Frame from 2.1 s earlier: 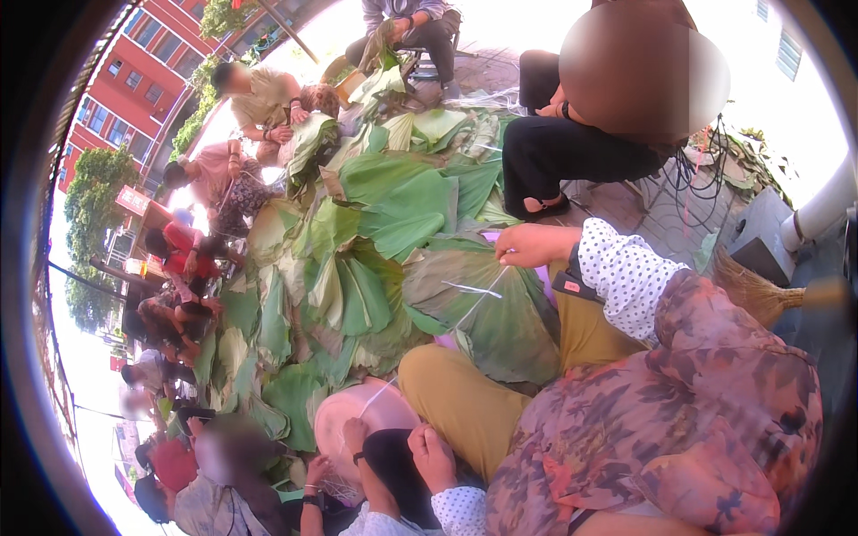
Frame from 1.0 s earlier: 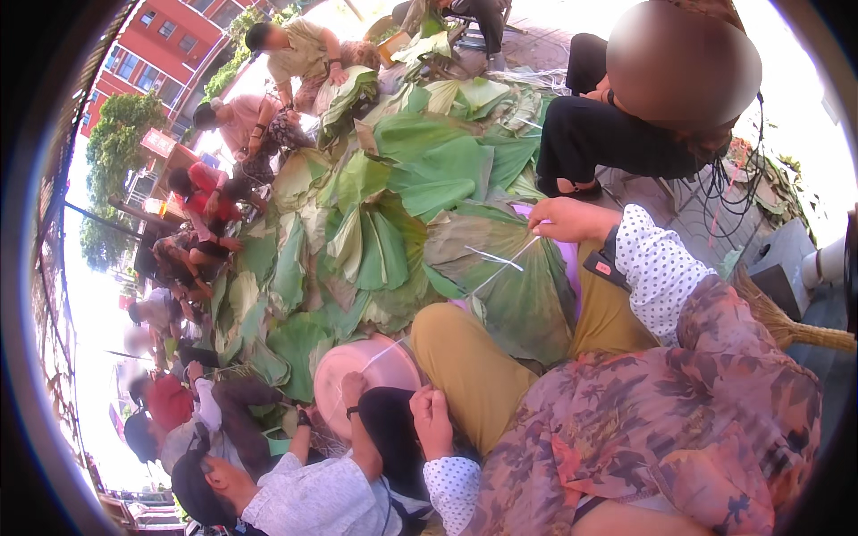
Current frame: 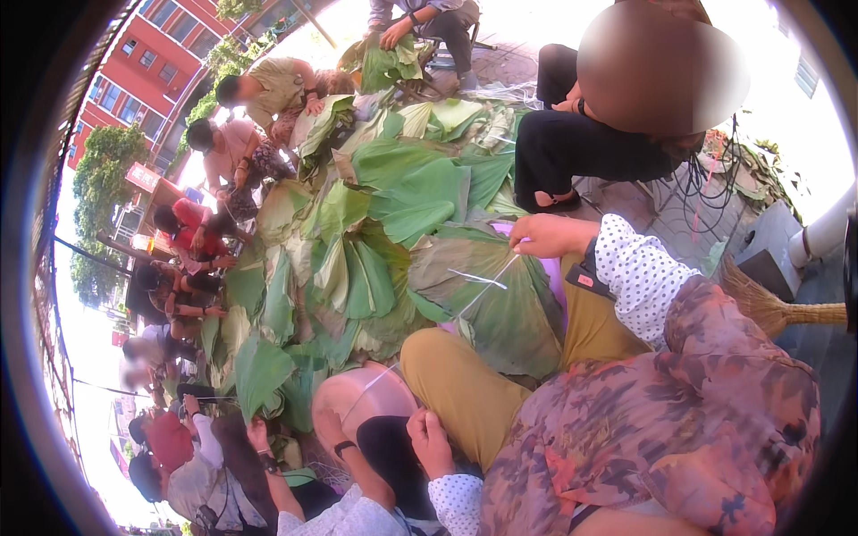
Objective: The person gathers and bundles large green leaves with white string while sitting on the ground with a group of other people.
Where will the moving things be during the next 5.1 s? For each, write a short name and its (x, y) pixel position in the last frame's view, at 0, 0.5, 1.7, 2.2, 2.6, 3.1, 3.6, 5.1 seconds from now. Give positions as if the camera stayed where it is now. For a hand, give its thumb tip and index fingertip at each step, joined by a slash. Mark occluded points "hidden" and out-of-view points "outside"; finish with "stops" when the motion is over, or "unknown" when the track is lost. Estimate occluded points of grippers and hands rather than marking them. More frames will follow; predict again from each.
left hand: (428, 416)/(429, 412) (426, 414)/(428, 411) (431, 413)/(433, 412) (426, 412)/(431, 413) (434, 415)/(420, 406) (431, 410)/(431, 411) (429, 413)/(425, 409) (446, 256)/(442, 256)

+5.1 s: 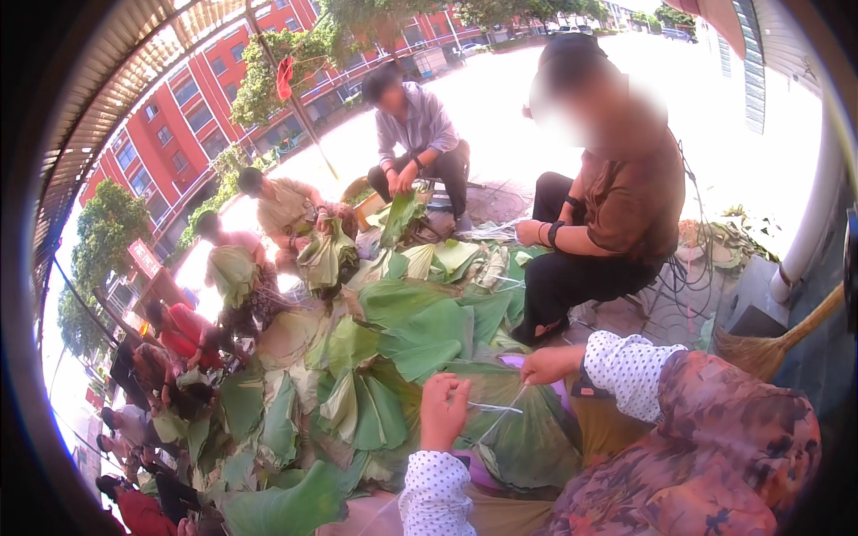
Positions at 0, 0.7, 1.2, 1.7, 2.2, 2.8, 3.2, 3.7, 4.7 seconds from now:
tied bundle of green leaves: (512, 426) (505, 422) (503, 423) (483, 418) (463, 385) (460, 358) (457, 388) (434, 295) (489, 304)
left hand: (466, 386)/(462, 387) (381, 393)/(386, 391) (388, 390)/(393, 389) (396, 390)/(400, 391) (385, 395)/(391, 393) (386, 394)/(390, 393) (386, 396)/(391, 394) (395, 394)/(399, 394) (407, 399)/(411, 399)
right hand: (528, 383)/(527, 381) (526, 383)/(528, 361) (516, 386)/(528, 368) (504, 392)/(501, 371) (491, 341)/(496, 337) (498, 326)/(501, 332) (480, 347)/(485, 348) (474, 257)/(472, 262) (637, 409)/(639, 410)

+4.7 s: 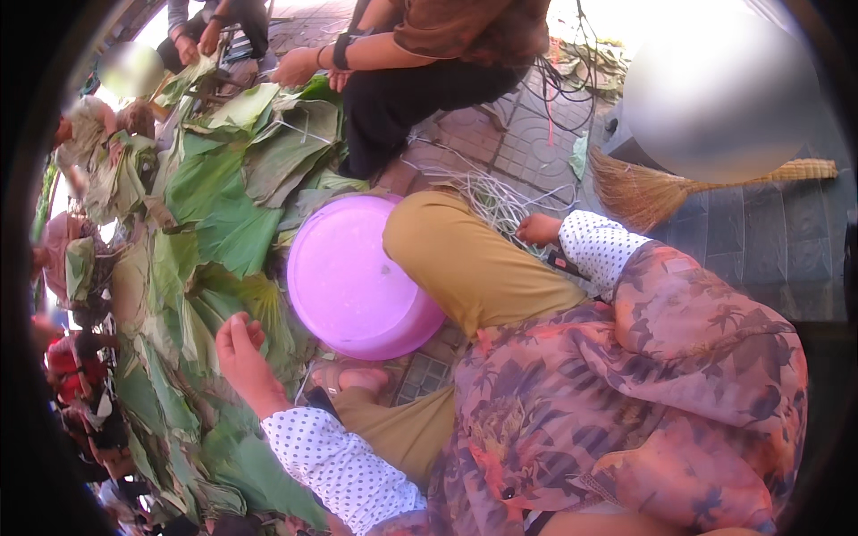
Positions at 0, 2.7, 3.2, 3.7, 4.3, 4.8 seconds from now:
length of white string: hidden hidden (502, 220) (559, 119) (449, 117) (340, 358)
right hand: (516, 238)/(517, 239) (543, 215)/(544, 210) (501, 233)/(497, 228) (592, 116)/(582, 105) (509, 159)/(464, 148) (436, 271)/(421, 265)

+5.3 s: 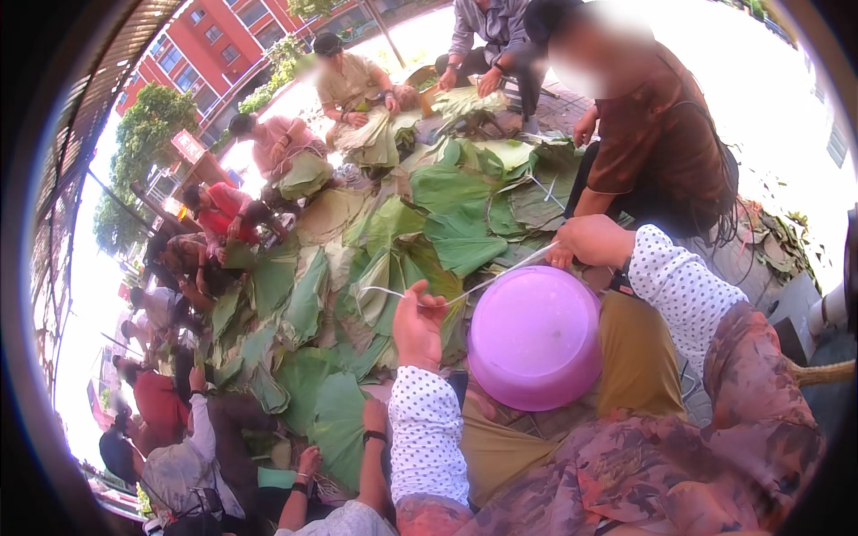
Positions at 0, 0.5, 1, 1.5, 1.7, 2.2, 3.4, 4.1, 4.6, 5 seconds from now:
length of white string: (469, 291) (454, 300) (453, 312) (465, 313) (460, 318) (461, 314) stops
left hand: (407, 292)/(422, 284) (396, 290)/(408, 281) (392, 313)/(404, 303) (405, 306)/(419, 298) stops
right hand: (565, 254)/(570, 250) (536, 266)/(542, 265) (536, 269)/(544, 273) stops

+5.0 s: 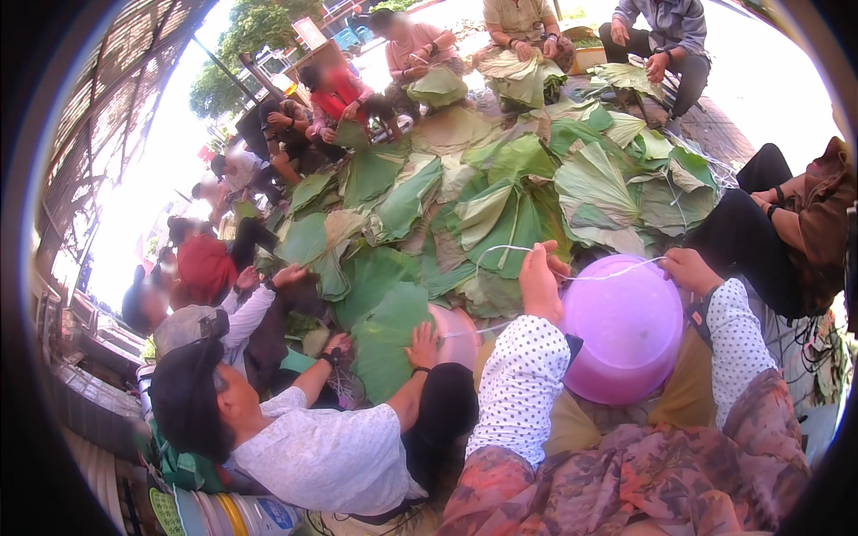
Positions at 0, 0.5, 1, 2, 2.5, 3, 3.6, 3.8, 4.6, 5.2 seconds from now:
length of white string: (587, 277) (579, 278) (585, 279) (594, 275) (597, 271) (591, 272) (575, 278) (573, 286) (599, 279) (610, 278)
left hand: (537, 245)/(552, 244) (537, 244)/(553, 244) (534, 246)/(548, 243) (522, 244)/(539, 241) (495, 246)/(509, 239) (475, 251)/(490, 242) (483, 249)/(497, 242) (485, 250)/(499, 243) (496, 241)/(509, 233) (510, 219)/(521, 212)
right hand: (664, 263)/(669, 272) (662, 264)/(666, 271) (661, 265)/(663, 273) (675, 265)/(671, 269) (689, 267)/(682, 269) (703, 259)/(703, 268) (715, 253)/(715, 267) (713, 254)/(712, 267) (717, 240)/(714, 250) (717, 233)/(713, 239)

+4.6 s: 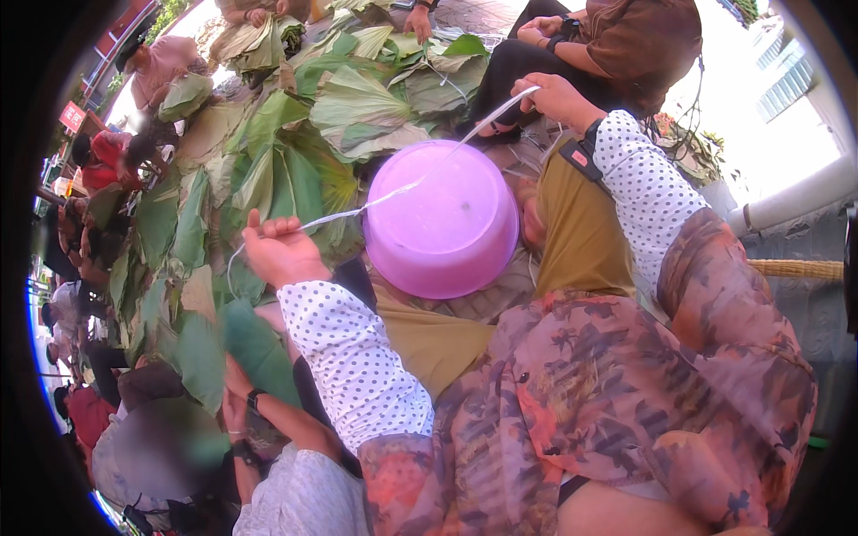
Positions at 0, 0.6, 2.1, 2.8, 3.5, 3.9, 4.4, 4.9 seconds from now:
length of white string: (382, 200) (396, 191) (437, 231) (430, 214) (432, 214) (436, 213) (427, 218) (426, 221)
left hand: (247, 230)/(256, 212) (255, 193)/(263, 178) (344, 298)/(354, 296) (264, 194)/(269, 191) (298, 199)/(308, 197) (303, 197)/(312, 194) (307, 206)/(315, 200) (297, 203)/(306, 196)
right hand: (520, 86)/(519, 98) (515, 76)/(513, 86) (544, 173)/(534, 146) (472, 241)/(446, 217) (459, 248)/(438, 216) (458, 248)/(439, 215) (458, 248)/(440, 218) (456, 247)/(439, 224)

